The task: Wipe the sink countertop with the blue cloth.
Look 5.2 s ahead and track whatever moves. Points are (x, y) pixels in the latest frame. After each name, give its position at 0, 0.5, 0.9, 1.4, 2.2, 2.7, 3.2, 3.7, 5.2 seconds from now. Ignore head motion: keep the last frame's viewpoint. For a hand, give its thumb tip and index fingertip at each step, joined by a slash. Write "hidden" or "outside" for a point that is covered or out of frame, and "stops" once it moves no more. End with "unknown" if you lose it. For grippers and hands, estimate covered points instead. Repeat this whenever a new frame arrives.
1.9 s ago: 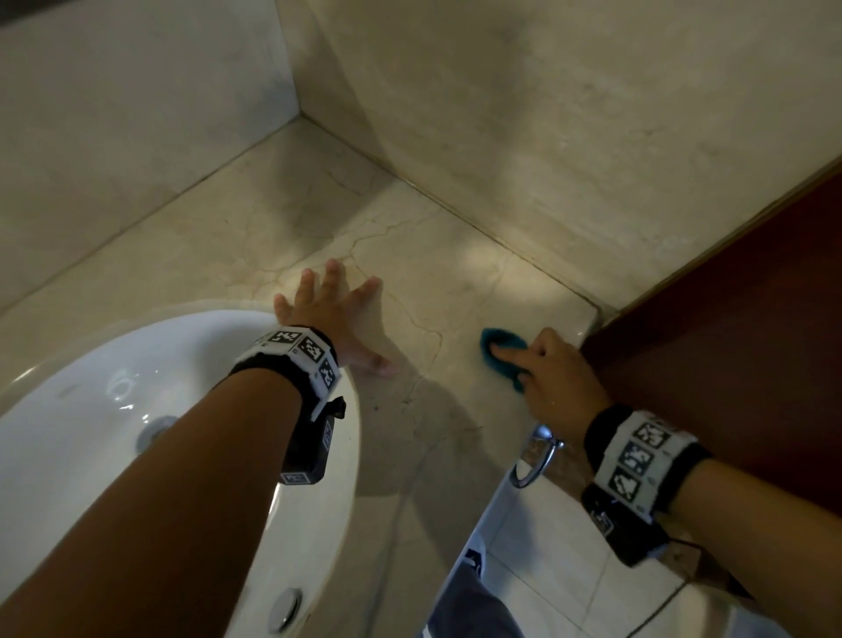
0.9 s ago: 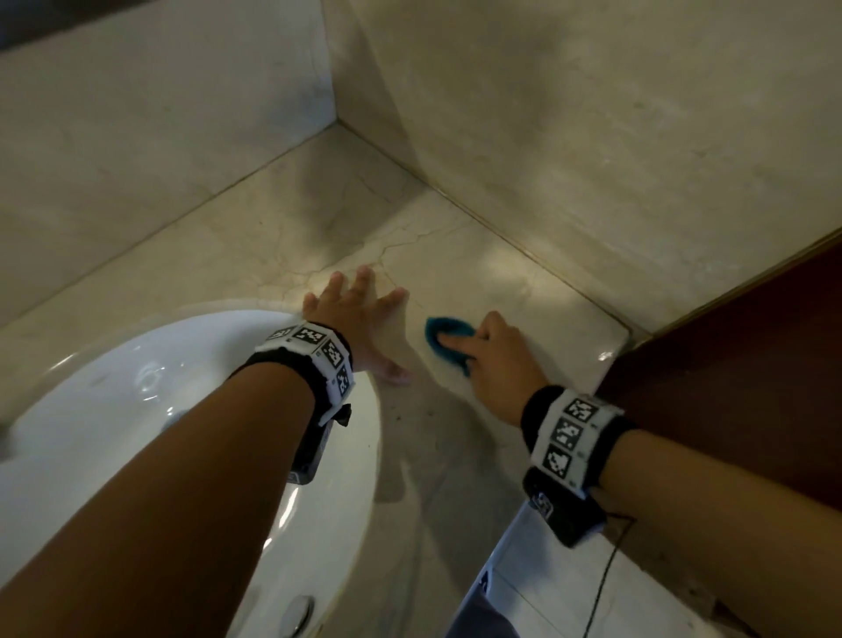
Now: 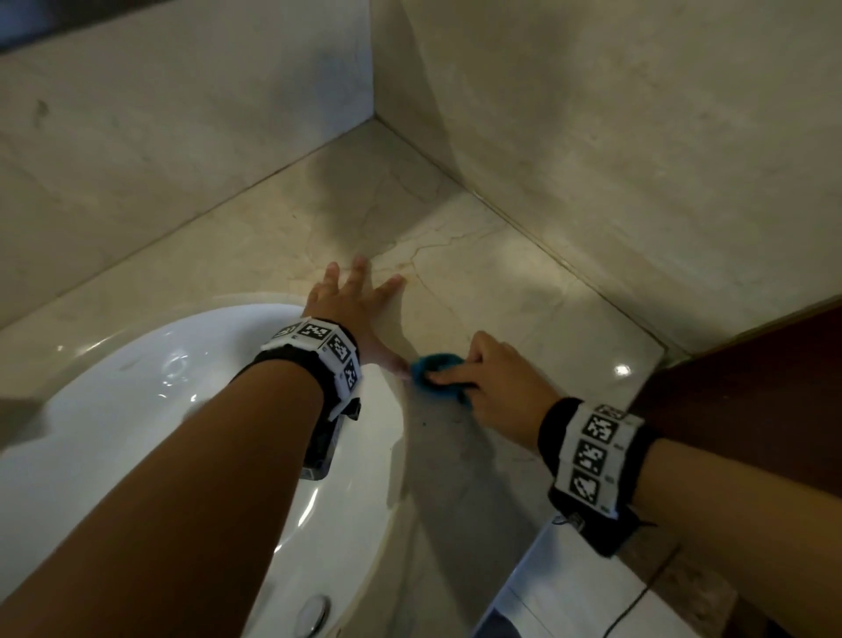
blue cloth: (439, 376) (445, 418) (422, 405) (433, 426) (493, 358) (517, 406) (543, 378) (556, 355) (550, 348)
left hand: (410, 374)/(401, 271) (410, 372)/(398, 276) (404, 359)/(396, 280) (413, 363)/(399, 279) (415, 362)/(398, 277) (456, 387)/(431, 288) (455, 400)/(442, 298) stops
right hand: (454, 383)/(431, 385) (459, 425)/(427, 430) (433, 408)/(433, 411) (440, 433)/(458, 437) (508, 370)/(486, 351) (541, 405)/(507, 390) (543, 382)/(529, 363) (557, 360)/(545, 340) (565, 374)/(546, 343)

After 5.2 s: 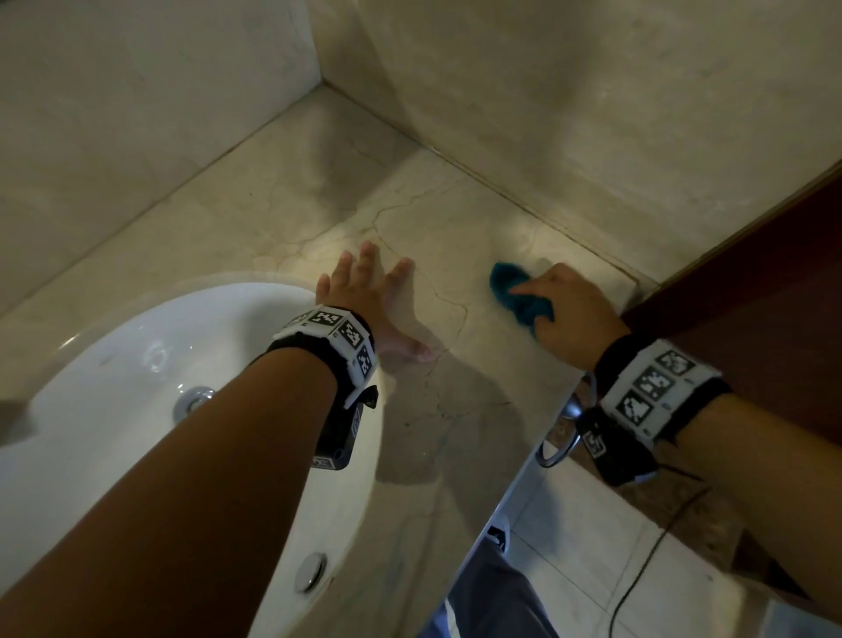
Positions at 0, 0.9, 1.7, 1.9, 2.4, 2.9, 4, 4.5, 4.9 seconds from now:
blue cloth: (518, 295) (495, 347) (566, 282) (556, 296) (497, 324) (476, 349) (407, 398) (474, 361) (495, 387)
left hand: (431, 357)/(408, 256) (429, 355)/(407, 254) (427, 354)/(404, 258) (434, 358)/(406, 262) (471, 493)/(393, 393) (480, 537)/(370, 449) (477, 551)/(373, 445) (479, 552)/(376, 444) (450, 562)/(387, 489)
right hand: (535, 318)/(514, 291) (512, 348)/(489, 330) (577, 290)/(563, 270) (570, 305)/(555, 283) (515, 327)/(516, 305) (497, 355)/(470, 330) (410, 395)/(427, 386) (488, 360)/(472, 340) (511, 389)/(482, 369)

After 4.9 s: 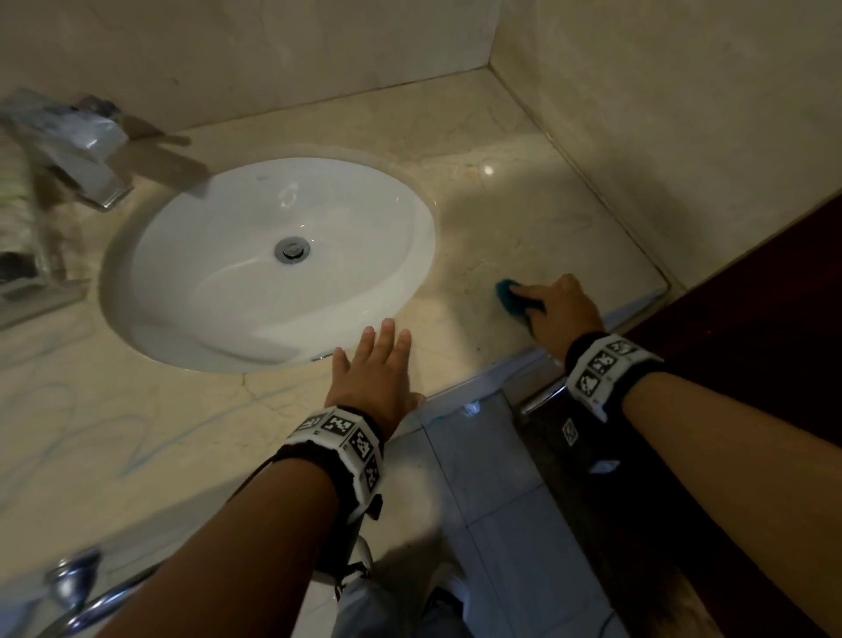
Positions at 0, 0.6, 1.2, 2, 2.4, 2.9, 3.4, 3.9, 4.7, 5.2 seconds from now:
blue cloth: (514, 300) (495, 305) (477, 304) (445, 351) (480, 311) (445, 312) (418, 327) (396, 338) (418, 340) (403, 342)
left hand: (423, 391)/(404, 323) (416, 399)/(406, 324) (420, 401)/(407, 323) (422, 397)/(408, 320) (359, 416)/(301, 343) (345, 438)/(292, 352) (347, 437)/(301, 352) (349, 440)/(306, 349) (265, 476)/(226, 382) (259, 483)/(234, 379)
right hand: (526, 304)/(511, 284) (509, 313)/(497, 290) (488, 312)/(490, 294) (465, 362)/(447, 336) (495, 321)/(485, 295) (442, 317)/(464, 308) (430, 337)/(427, 314) (417, 348)/(398, 325) (430, 360)/(430, 335) (411, 353)/(424, 339)

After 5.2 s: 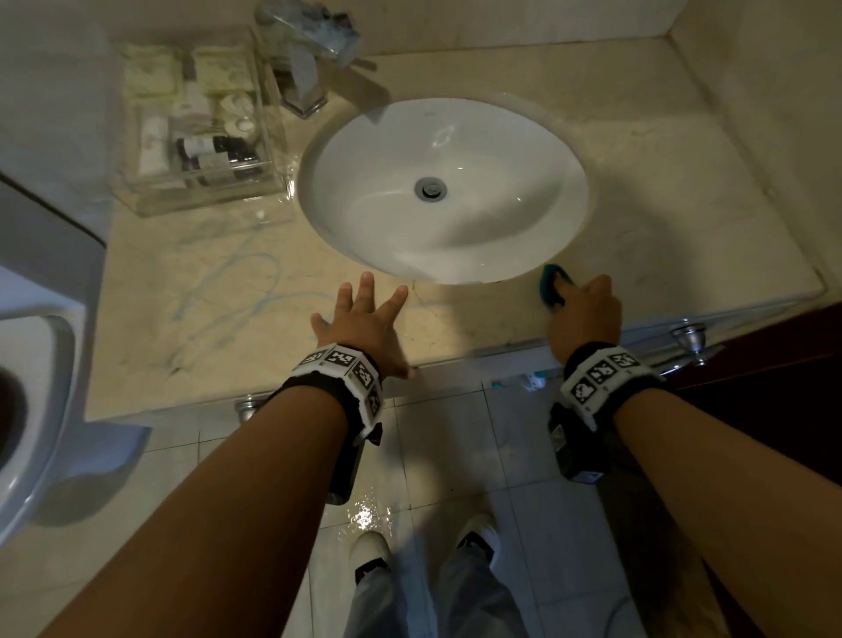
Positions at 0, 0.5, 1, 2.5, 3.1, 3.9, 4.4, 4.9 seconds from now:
blue cloth: (553, 285) (501, 285) (512, 286) (462, 324) (467, 316) (444, 281) (439, 290) (520, 288)
left hand: (414, 375)/(402, 284) (429, 365)/(405, 280) (427, 366)/(405, 280) (429, 368)/(406, 279) (421, 360)/(401, 283) (379, 363)/(343, 295) stops
right hand: (562, 296)/(572, 287) (506, 290)/(515, 281) (516, 291)/(533, 279) (462, 329)/(476, 328) (486, 333)/(465, 303) (448, 285)/(472, 284) (444, 295)/(463, 289) (520, 294)/(543, 296)

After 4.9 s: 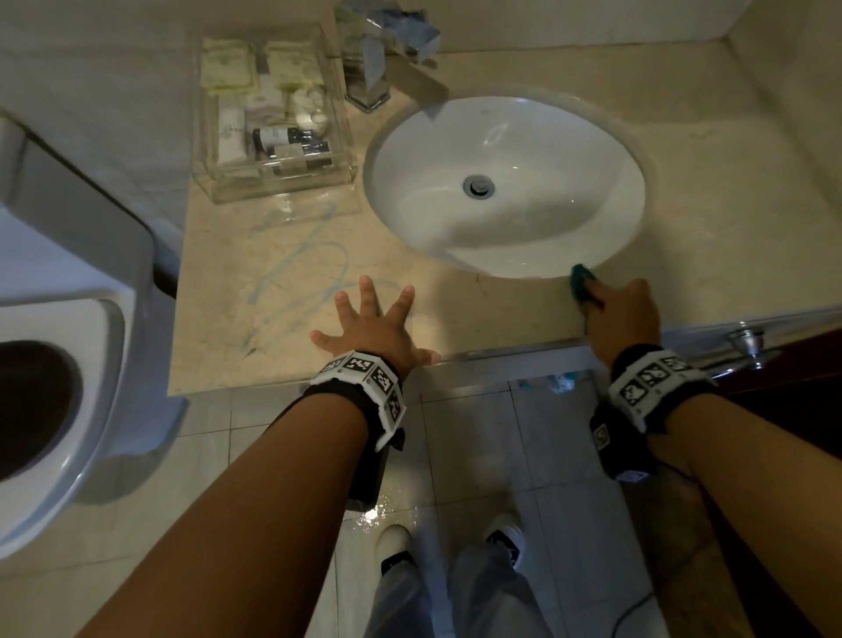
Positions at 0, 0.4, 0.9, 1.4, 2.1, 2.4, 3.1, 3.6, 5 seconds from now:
blue cloth: (581, 284) (471, 319) (513, 287) (454, 316) (442, 295) (479, 274) (567, 290) (459, 300) (569, 91)
left hand: (441, 356)/(410, 284) (442, 357)/(409, 285) (442, 356)/(411, 284) (441, 355)/(409, 283) (444, 355)/(410, 283) (443, 354)/(411, 283) (443, 355)/(411, 282) (424, 346)/(393, 312) (570, 16)/outside
right hand: (583, 290)/(604, 293) (473, 320)/(494, 330) (518, 294)/(533, 288) (463, 332)/(453, 298) (453, 317)/(434, 280) (486, 289)/(481, 262) (574, 310)/(565, 291) (470, 314)/(462, 302) outside

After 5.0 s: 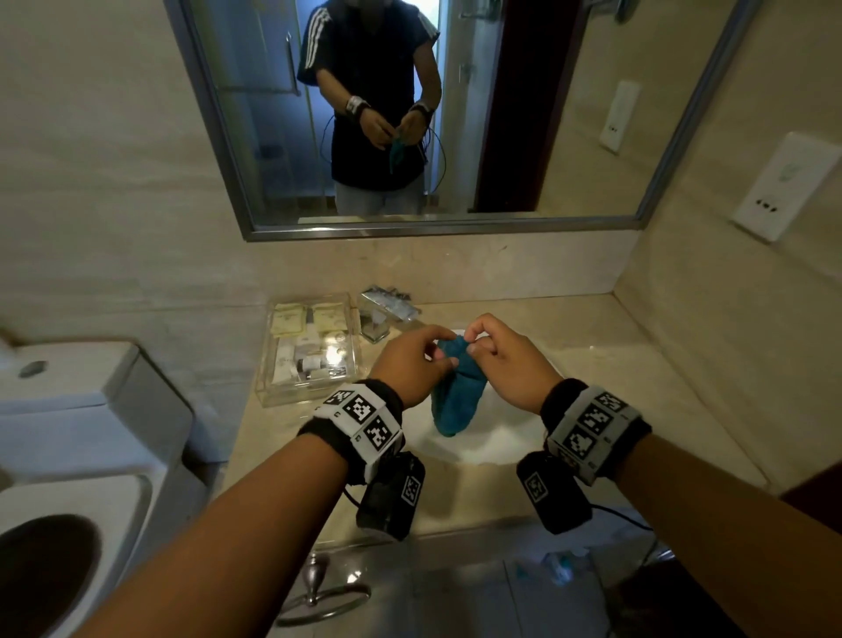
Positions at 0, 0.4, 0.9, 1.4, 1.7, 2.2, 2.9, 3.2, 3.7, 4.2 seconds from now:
blue cloth: (458, 385) (429, 376) (414, 385) (416, 391) (417, 379) (421, 344) (412, 356) (417, 362) (376, 414) (352, 452)
left hand: (454, 357)/(456, 337) (419, 346)/(423, 340) (409, 349)/(409, 338) (412, 356)/(392, 357) (405, 361)/(387, 360) (392, 328)/(393, 337) (417, 365)/(401, 336) (403, 346)/(404, 351) (363, 366)/(358, 366) (348, 436)/(345, 422)
right hand: (471, 342)/(465, 344) (441, 339)/(434, 341) (434, 349)/(409, 340) (417, 357)/(409, 346) (446, 334)/(438, 343) (455, 311)/(440, 316) (421, 354)/(418, 311) (431, 351)/(408, 312) (384, 391)/(386, 395) (364, 420)/(372, 418)

